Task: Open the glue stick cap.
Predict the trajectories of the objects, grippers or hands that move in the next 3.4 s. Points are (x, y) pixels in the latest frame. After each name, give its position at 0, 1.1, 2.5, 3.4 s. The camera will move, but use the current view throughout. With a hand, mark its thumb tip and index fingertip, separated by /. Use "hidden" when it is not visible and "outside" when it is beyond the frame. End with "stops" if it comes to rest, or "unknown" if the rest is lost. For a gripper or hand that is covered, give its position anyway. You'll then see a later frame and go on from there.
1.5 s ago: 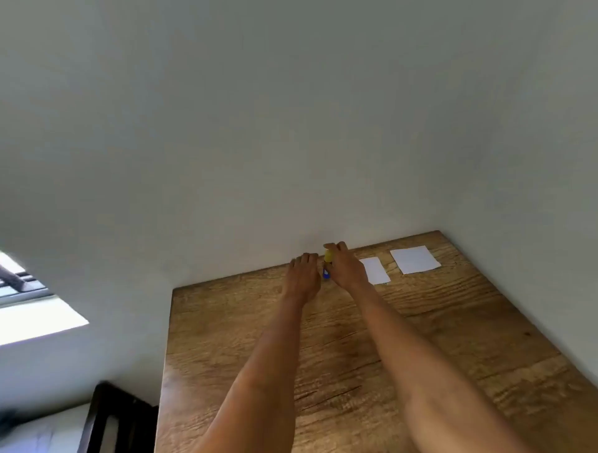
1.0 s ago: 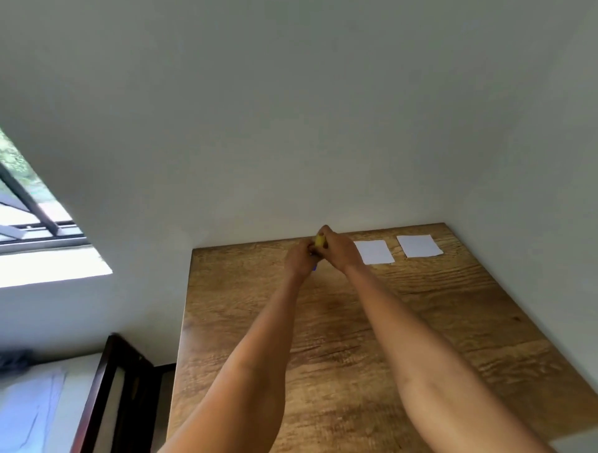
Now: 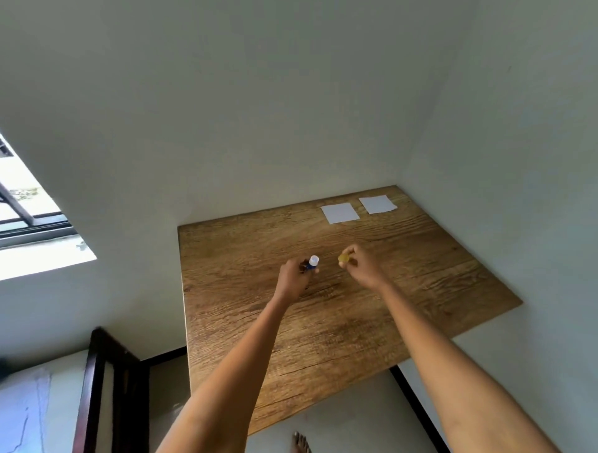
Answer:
blue glue stick: (310, 263) (307, 202) (304, 200) (308, 187)
left hand: (316, 269)/(313, 262) (313, 204)/(308, 197) (308, 201)/(309, 192) (310, 186)/(313, 178)
right hand: (338, 265)/(340, 258) (309, 217)/(303, 211) (309, 210)/(298, 204) (311, 191)/(300, 188)

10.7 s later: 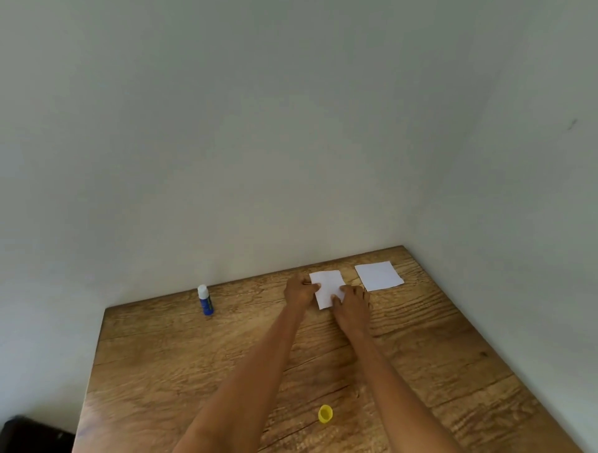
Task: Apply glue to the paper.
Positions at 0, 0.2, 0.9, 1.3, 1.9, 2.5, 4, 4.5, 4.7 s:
blue glue stick: (206, 301) (206, 301) (206, 301) (206, 301) (212, 300) (212, 335) (228, 324) (209, 334) (229, 326)
white paper square: (328, 288) (318, 296) (210, 376) (207, 370) (200, 375) stops
left hand: (318, 286)/(315, 284) (296, 295)/(297, 291) (190, 376)/(172, 355) (189, 383)/(193, 358) (189, 388)/(194, 361) (193, 385)/(195, 358) (196, 388)/(195, 363) stops
right hand: (335, 294)/(344, 285) (336, 292)/(347, 285) (242, 355)/(247, 349) (239, 338)/(248, 334) (208, 306)/(215, 299) (215, 333)/(214, 333) (222, 324)/(233, 322) (202, 333)/(216, 330) (223, 323)/(236, 320)

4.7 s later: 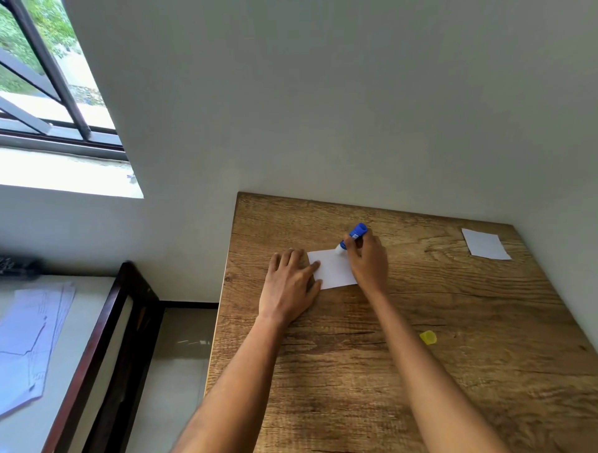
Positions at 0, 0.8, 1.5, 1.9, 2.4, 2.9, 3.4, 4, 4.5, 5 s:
blue glue stick: (351, 238) (366, 244) (349, 229) (333, 229) (341, 230) (369, 230) (378, 225) (339, 225) (324, 228) (352, 233)
left hand: (318, 278)/(314, 261) (331, 287)/(333, 266) (348, 292)/(333, 267) (351, 290)/(336, 269) (351, 290)/(335, 268) (352, 289)/(335, 265) (354, 278)/(341, 258) (351, 290)/(340, 257) stops
right hand: (347, 234)/(354, 237) (363, 241)/(366, 241) (344, 228)/(347, 231) (327, 226)/(333, 231) (333, 228)/(342, 234) (362, 229)/(369, 232) (373, 223)/(374, 227) (331, 224)/(337, 228) (315, 227)/(323, 232) (344, 231)/(352, 236)

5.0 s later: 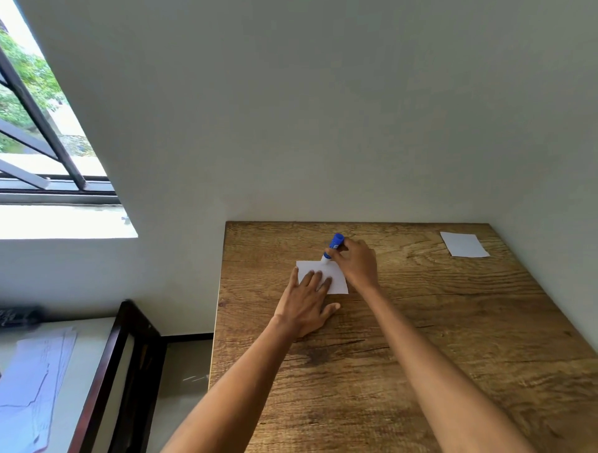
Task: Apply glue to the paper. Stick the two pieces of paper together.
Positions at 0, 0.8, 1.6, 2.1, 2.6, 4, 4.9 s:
blue glue stick: (333, 248) (344, 245) (359, 274) (371, 256) (366, 238) stops
left hand: (338, 301)/(328, 272) (338, 295)/(329, 271) (340, 300)/(329, 272) (337, 295)/(322, 271) (357, 255)/(348, 238) (453, 249)/(440, 237) (446, 242)/(433, 225)
right hand: (326, 247)/(334, 251) (337, 245)/(345, 247) (352, 276)/(359, 277) (368, 256)/(375, 256) (362, 244)/(366, 236) (459, 256)/(463, 246) (478, 254)/(481, 254)

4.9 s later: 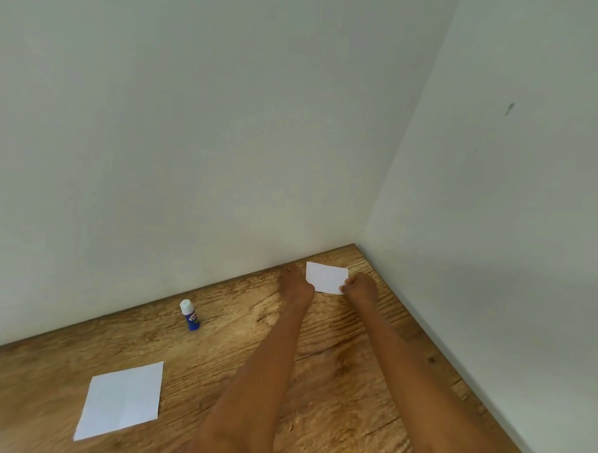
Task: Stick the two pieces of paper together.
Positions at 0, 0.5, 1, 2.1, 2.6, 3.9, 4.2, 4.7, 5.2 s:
white paper square: (121, 400) (121, 400) (121, 400) (105, 411) (114, 412) (69, 420) (73, 409) (67, 432) (67, 432)
white paper square: (327, 278) (325, 281) (262, 331) (82, 366) (92, 360) (85, 358) (81, 364) (96, 356) (113, 372)
left hand: (304, 284)/(291, 266) (313, 288)/(305, 280) (232, 336)/(233, 330) (41, 396)/(48, 389) (53, 387)/(60, 380) (45, 388)/(52, 379) (43, 390)/(49, 383) (57, 383)/(63, 375) (78, 385)/(78, 384)
right hand: (342, 287)/(347, 284) (343, 292)/(350, 282) (288, 335)/(291, 347) (140, 402)/(116, 403) (128, 384)/(135, 366) (98, 411)/(114, 379) (104, 389)/(123, 373) (144, 350)/(148, 351) (150, 370)/(154, 376)

